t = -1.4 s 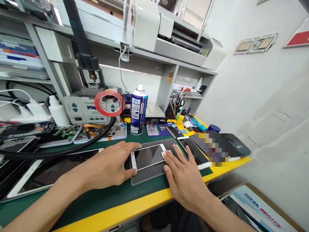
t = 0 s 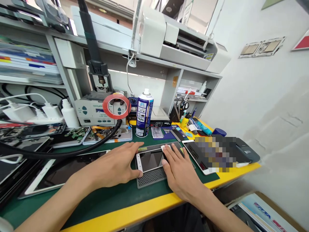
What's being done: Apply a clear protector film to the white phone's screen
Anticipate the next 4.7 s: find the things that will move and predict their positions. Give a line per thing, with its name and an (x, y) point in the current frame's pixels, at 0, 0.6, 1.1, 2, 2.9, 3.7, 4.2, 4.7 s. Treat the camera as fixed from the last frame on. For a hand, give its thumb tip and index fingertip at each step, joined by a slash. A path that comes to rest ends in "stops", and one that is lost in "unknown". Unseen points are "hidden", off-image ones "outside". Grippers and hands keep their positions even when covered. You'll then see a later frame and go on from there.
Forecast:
small white cleaning wipe: (164, 148) (163, 146) (169, 158) (141, 150) (140, 151) (143, 164) (157, 163) (174, 161)
left hand: (143, 172)/(143, 143) (141, 172)/(142, 144) (141, 172)/(142, 143) (139, 171)/(140, 142) (139, 173)/(142, 143) (137, 176)/(143, 149) (144, 171)/(143, 157) (145, 171)/(142, 158)
right hand: (164, 161)/(162, 148) (164, 159)/(162, 147) (171, 174)/(166, 158) (142, 166)/(140, 152) (143, 175)/(132, 155) (136, 194)/(133, 169) (157, 187)/(151, 166) (173, 184)/(167, 163)

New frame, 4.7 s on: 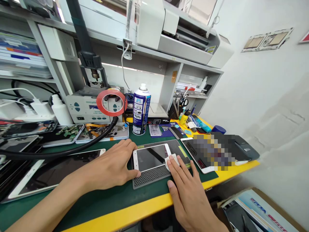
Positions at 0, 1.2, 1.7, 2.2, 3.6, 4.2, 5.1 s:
small white cleaning wipe: (171, 160) (145, 155) (140, 166) (150, 166) (163, 90) (148, 87) (147, 81)
left hand: (141, 171)/(138, 157) (140, 174)/(138, 157) (137, 180)/(137, 156) (147, 163)/(149, 163) (126, 124)/(131, 117) (148, 96)/(145, 83) (148, 81)/(144, 76)
right hand: (171, 183)/(165, 163) (142, 181)/(137, 160) (145, 181)/(134, 174) (155, 156)/(148, 155) (159, 87)/(157, 93) (146, 84)/(146, 88) (151, 83)/(144, 78)

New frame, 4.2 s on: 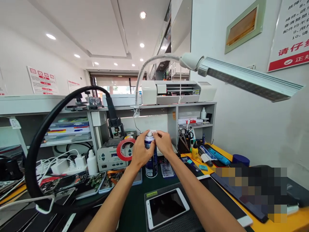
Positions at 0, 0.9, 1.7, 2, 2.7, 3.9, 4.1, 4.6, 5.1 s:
left hand: (153, 140)/(151, 131) (152, 132)/(149, 127) (153, 137)/(153, 141) (153, 135)/(154, 140) (150, 136)/(149, 131) (150, 140)/(151, 132) stops

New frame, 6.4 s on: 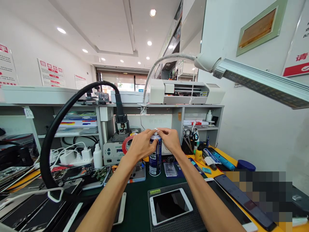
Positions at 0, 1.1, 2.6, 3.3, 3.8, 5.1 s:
small white cleaning wipe: (156, 130) (156, 129) (173, 206) (168, 217) (161, 213) (186, 210)
left hand: (158, 139)/(156, 132) (157, 139)/(156, 133) (142, 200)/(150, 186) (153, 223)/(157, 193) (154, 224)/(158, 195) (156, 221)/(158, 190)
right hand: (157, 130)/(156, 130) (157, 128)/(156, 130) (180, 223)/(171, 208) outside/(166, 218) outside/(158, 213) outside/(183, 211)

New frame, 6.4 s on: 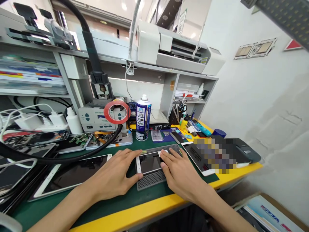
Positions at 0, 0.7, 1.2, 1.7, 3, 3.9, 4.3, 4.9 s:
small white cleaning wipe: (160, 153) (161, 164) (155, 156) (156, 163) (144, 155) hidden hidden (142, 168)
left hand: (143, 173)/(143, 151) (142, 174)/(142, 151) (142, 174)/(142, 152) (142, 174)/(143, 152) (140, 174)/(142, 152) (139, 174)/(141, 152) (138, 171)/(142, 152) (133, 172)/(140, 150)
right hand: (163, 163)/(158, 155) (165, 178)/(158, 165) (158, 168)/(153, 156) (158, 177)/(152, 164) (144, 166)/(142, 155) (141, 173)/(139, 160) (137, 168)/(137, 155) (140, 188)/(137, 172)

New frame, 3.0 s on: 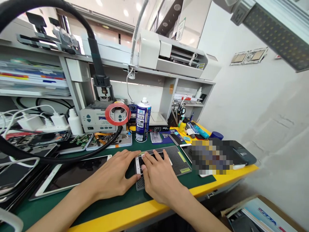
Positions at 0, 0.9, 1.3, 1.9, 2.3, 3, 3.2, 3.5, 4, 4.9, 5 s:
small white cleaning wipe: (143, 156) hidden hidden (141, 168) (136, 158) (137, 170) (138, 170) (155, 166) (168, 164) (162, 150) (161, 150)
left hand: (139, 174)/(142, 153) (139, 174)/(141, 153) (137, 171)/(141, 152) (133, 172)/(139, 150) (129, 166)/(137, 150) (130, 164)/(139, 150) (130, 163)/(139, 150) (130, 164)/(139, 150) (131, 165)/(139, 151) (142, 173)/(141, 151) (141, 174)/(141, 151)
right hand: (143, 166)/(141, 155) (141, 173)/(138, 160) (137, 168)/(136, 155) (139, 187)/(136, 172) (134, 169)/(134, 157) (134, 188)/(133, 170) (138, 189)/(135, 171) (157, 182)/(150, 167) (172, 177)/(165, 166) (163, 157)/(161, 150) (162, 157)/(160, 150)

